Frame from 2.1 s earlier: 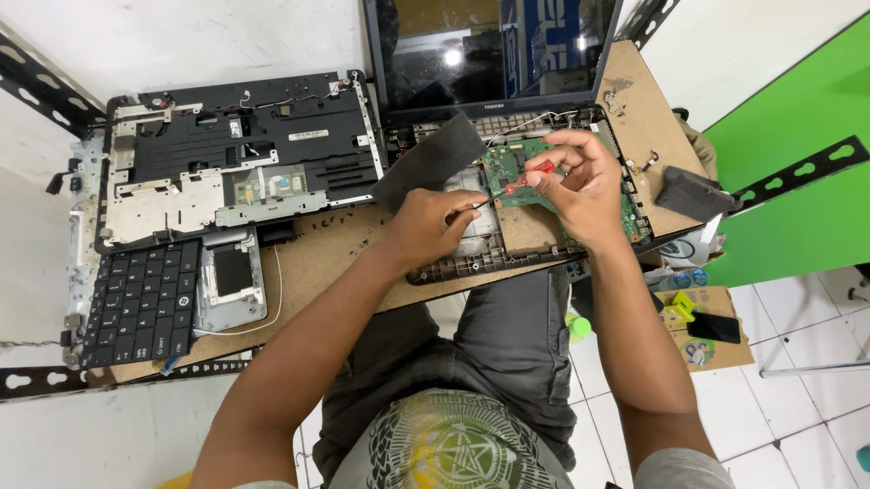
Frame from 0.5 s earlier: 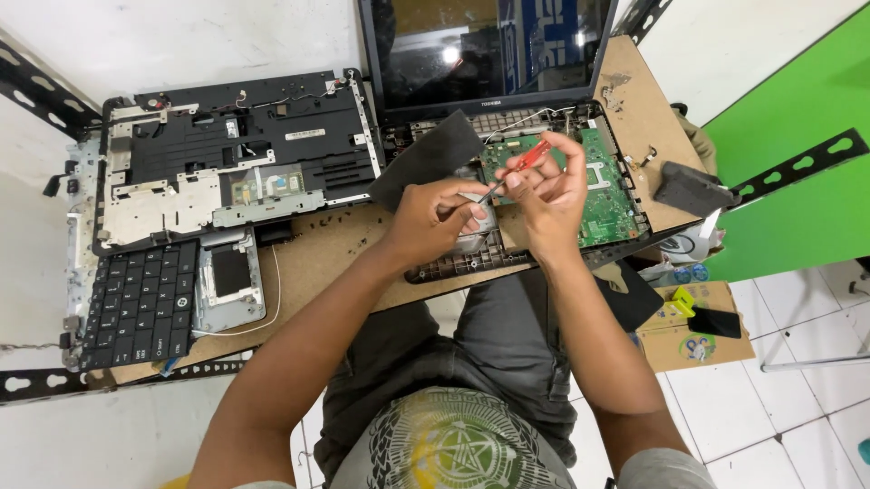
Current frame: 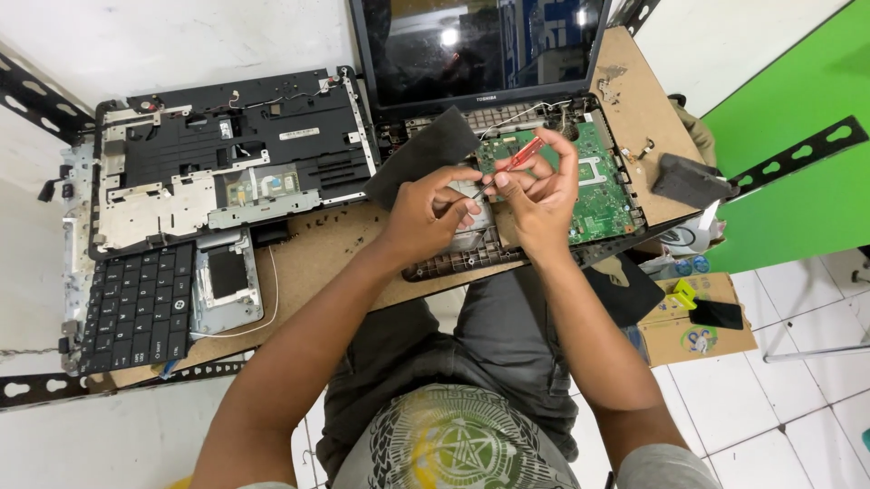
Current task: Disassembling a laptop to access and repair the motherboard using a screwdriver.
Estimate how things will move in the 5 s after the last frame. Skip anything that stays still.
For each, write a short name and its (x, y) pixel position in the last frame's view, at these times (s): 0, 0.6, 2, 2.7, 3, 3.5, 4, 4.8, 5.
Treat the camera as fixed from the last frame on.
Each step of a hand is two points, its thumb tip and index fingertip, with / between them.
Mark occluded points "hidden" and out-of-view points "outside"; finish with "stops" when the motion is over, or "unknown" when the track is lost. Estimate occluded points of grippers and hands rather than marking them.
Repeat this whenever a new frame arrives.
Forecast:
red-handled screwdriver: (513, 163) (508, 163) (591, 147) (640, 151) (632, 150) (629, 151) (630, 147) (623, 149) (621, 148)
black rectangular sheet: (421, 158) (421, 158) (421, 158) (422, 164) (424, 170) (403, 155) (402, 156) (409, 157) (411, 154)
left hand: (469, 201)/(481, 176) (470, 196)/(482, 169) (477, 203)/(489, 194) (501, 238)/(493, 202) (502, 234)/(494, 199) (481, 206)/(462, 173) (477, 206)/(461, 170) (355, 158)/(364, 147) (397, 198)/(402, 192)
right hand: (499, 174)/(542, 132) (497, 174)/(539, 133) (588, 146)/(630, 128) (638, 147)/(677, 137) (633, 148)/(671, 137) (630, 147)/(664, 138) (629, 144)/(664, 135) (619, 145)/(653, 138) (618, 146)/(653, 137)

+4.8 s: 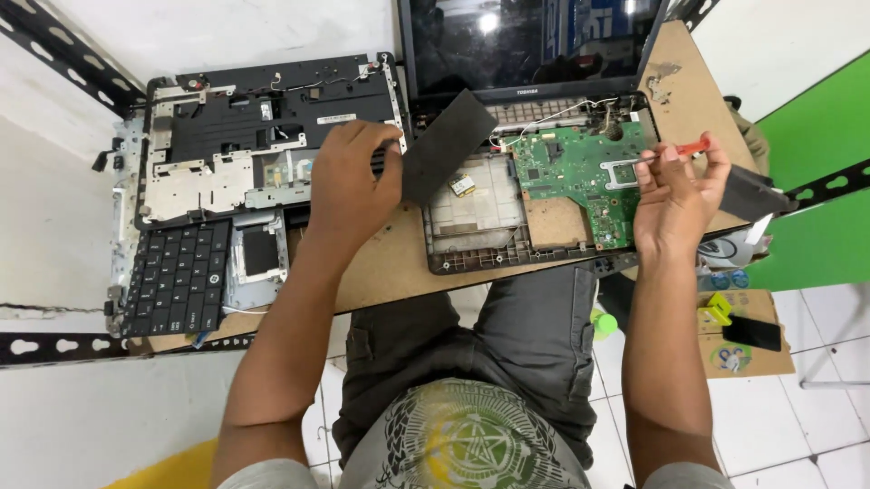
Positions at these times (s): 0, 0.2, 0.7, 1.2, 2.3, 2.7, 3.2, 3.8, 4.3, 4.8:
small wireless card with white label: (462, 185) (462, 185) (462, 185) (475, 175) (527, 155) (540, 151) (548, 146) (541, 153) stops
left hand: (392, 146)/(402, 136) (431, 190)/(436, 184) (469, 191)/(451, 179) (484, 177)/(489, 165) (519, 156)/(538, 136) (529, 151)/(548, 139) (540, 151)/(551, 136) (537, 160)/(537, 137) stops

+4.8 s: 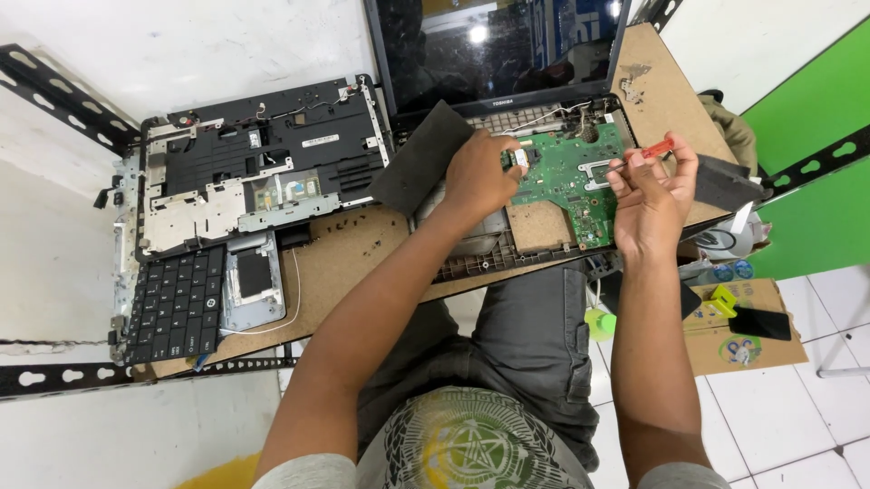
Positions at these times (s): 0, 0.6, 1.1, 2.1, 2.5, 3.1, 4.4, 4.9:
red-handled screwdriver: (639, 155) (637, 154) (634, 155) (624, 154) (624, 139) (621, 139) (615, 145) (614, 149)
left hand: (521, 168)/(516, 148) (516, 165)/(514, 150) (517, 166)/(516, 150) (520, 164)/(517, 150) (521, 166)/(517, 151) (521, 166)/(515, 150) (510, 157)/(510, 154) (498, 156)/(508, 150)
right hand: (638, 154)/(672, 138) (636, 154)/(669, 138) (630, 155)/(664, 137) (619, 156)/(652, 138) (620, 138)/(657, 114) (614, 143)/(639, 113) (611, 159)/(619, 118) (545, 154)/(555, 133)

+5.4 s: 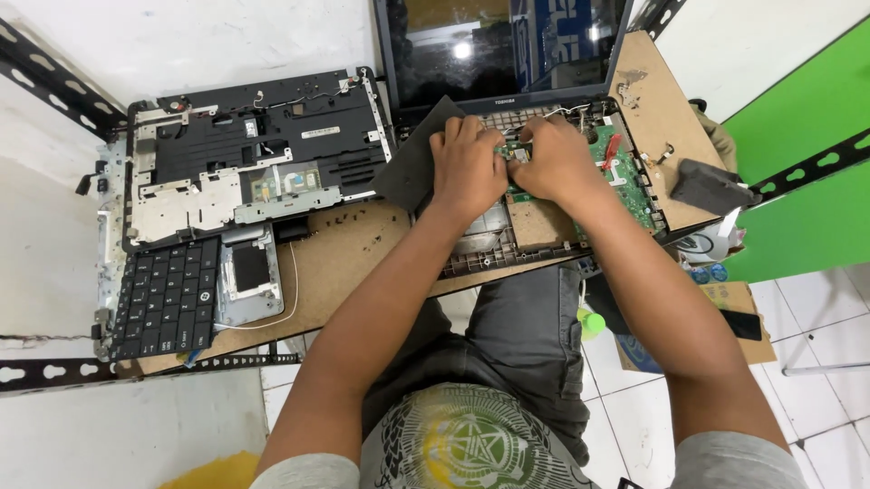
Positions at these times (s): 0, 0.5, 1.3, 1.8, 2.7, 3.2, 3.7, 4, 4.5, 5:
left hand: (495, 155)/(500, 149) (491, 158)/(498, 150) (489, 162)/(498, 151) (496, 165)/(497, 151) (487, 160)/(498, 154) (492, 158)/(500, 157) (515, 168)/(509, 152) (518, 168)/(511, 151) (520, 166)/(510, 151) (522, 158)/(510, 162)
right hand: (514, 164)/(526, 144) (511, 164)/(523, 153) (510, 168)/(521, 147) (511, 165)/(522, 145) (508, 168)/(527, 135) (516, 171)/(530, 153) (530, 153)/(532, 149) (532, 148)/(531, 148) (535, 143)/(534, 147) (528, 154)/(530, 153)

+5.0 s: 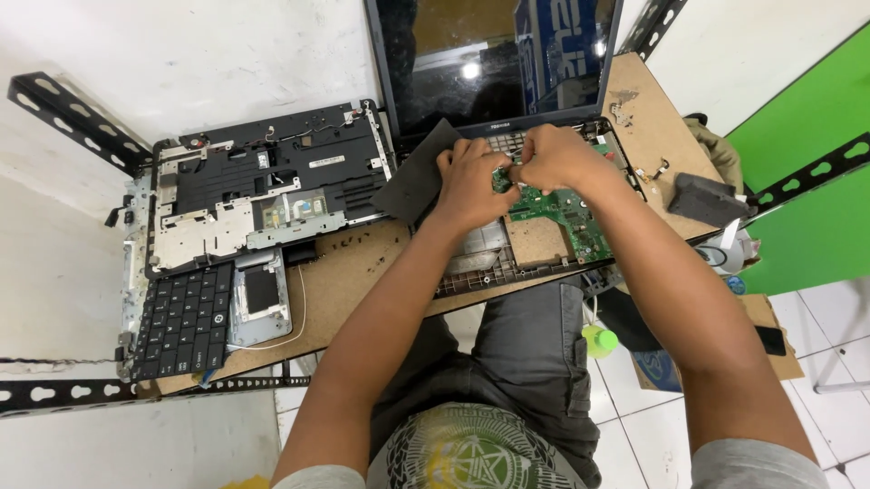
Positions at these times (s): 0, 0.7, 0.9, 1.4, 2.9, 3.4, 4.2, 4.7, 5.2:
red-handled screwdriver: (609, 159) (609, 159) (609, 159) (609, 159) hidden hidden hidden (556, 133) (532, 150)
left hand: (517, 177)/(506, 181) (517, 177)/(508, 175) (515, 181)/(507, 176) (509, 186)/(505, 174) (506, 183)/(511, 186) (509, 184)/(509, 186) (503, 179)/(508, 181) (490, 176)/(514, 182) (489, 172)/(511, 176)
right hand: (521, 173)/(524, 172) (521, 175)/(526, 169) (522, 176)/(527, 169) (518, 179)/(526, 166) (555, 151)/(557, 146) (588, 165)/(603, 164) (603, 153)/(605, 147) (556, 130)/(567, 110) (536, 140)/(550, 115)

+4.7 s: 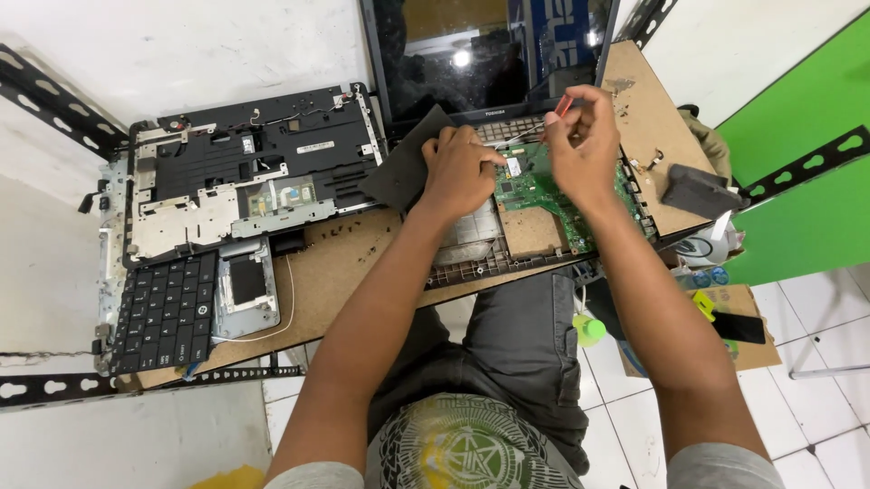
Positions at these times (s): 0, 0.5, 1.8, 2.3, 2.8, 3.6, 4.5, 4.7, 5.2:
red-handled screwdriver: (555, 118) (530, 136) (526, 139) (604, 101) (699, 112) (693, 105) (681, 109) stops
left hand: (484, 163)/(508, 170) (484, 159)/(506, 164) (488, 163)/(502, 167) (514, 176)/(503, 166) (510, 174)/(503, 166) (506, 173)/(503, 168) stops
right hand: (553, 116)/(565, 95) (533, 126)/(548, 101) (528, 132)/(540, 108) (607, 88)/(630, 78) (711, 118)/(748, 83) (699, 107)/(713, 89) (688, 108)/(701, 93) stops

